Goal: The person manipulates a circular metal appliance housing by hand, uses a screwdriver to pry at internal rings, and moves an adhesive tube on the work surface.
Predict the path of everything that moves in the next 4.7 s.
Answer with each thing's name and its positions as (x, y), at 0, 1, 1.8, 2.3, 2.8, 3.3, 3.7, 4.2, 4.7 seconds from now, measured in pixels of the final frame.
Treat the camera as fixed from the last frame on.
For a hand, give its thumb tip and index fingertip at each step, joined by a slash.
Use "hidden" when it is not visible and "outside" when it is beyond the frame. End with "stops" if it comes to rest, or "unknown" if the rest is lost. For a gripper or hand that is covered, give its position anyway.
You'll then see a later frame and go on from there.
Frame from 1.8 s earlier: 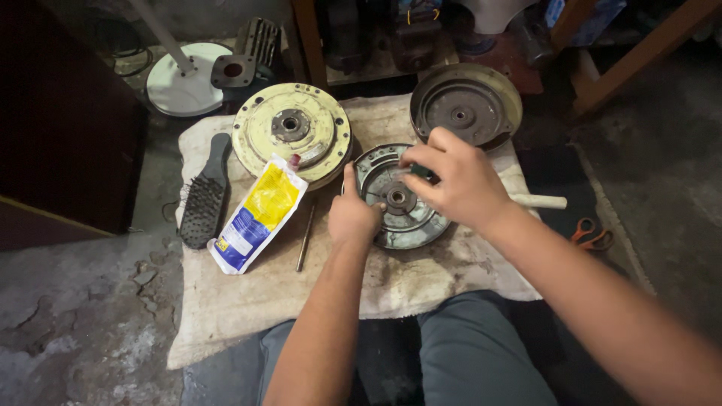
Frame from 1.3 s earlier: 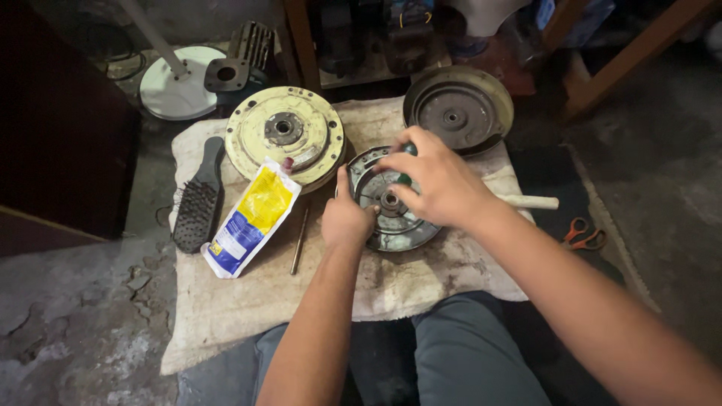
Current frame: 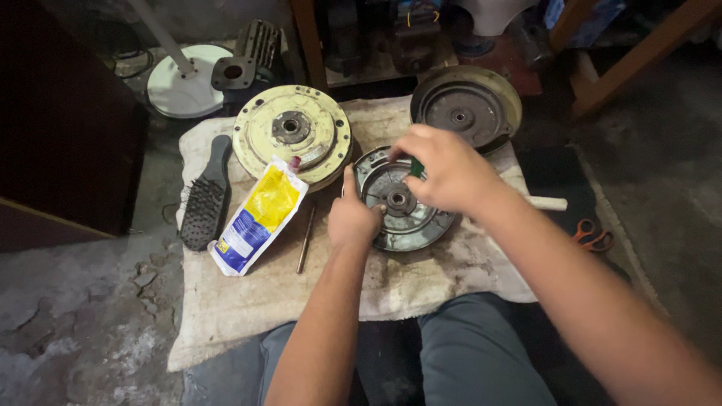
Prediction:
green-handled screwdriver: (415, 170) hidden (392, 170) (411, 174) (431, 178) (408, 165) (399, 170) (392, 173) (388, 162)
right hand: (407, 181)/(396, 158) (427, 195)/(428, 192) (392, 137)/(385, 162) (394, 131)/(388, 165) (452, 117)/(443, 142) (419, 104)/(416, 127) (404, 115)/(403, 139) (388, 120)/(386, 140) (366, 143)/(376, 123)

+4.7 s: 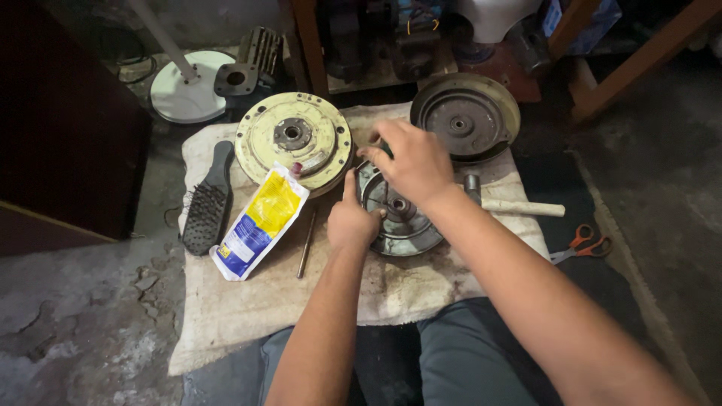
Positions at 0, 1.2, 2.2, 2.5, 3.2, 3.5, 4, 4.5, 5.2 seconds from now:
green-handled screwdriver: (387, 169) (386, 189) (380, 169) (384, 183) (381, 157) (379, 146) (384, 156) (388, 167) hidden
right hand: (365, 151)/(375, 131) (370, 164)/(368, 142) (374, 163)/(373, 134) (379, 164)/(379, 143) (382, 101)/(383, 134) (386, 109)/(376, 138) (407, 112)/(403, 134) (385, 127)/(387, 152) (385, 122)/(377, 146)

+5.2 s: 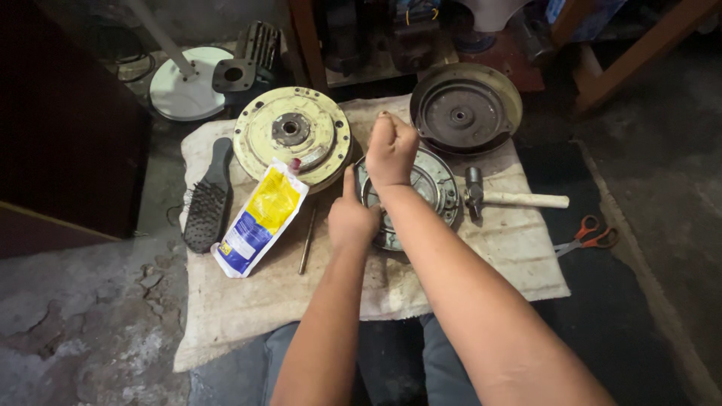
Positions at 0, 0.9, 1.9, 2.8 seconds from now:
right hand: (384, 116)/(377, 140) (447, 101)/(439, 128) (422, 111)/(424, 138) (412, 141)/(423, 108)

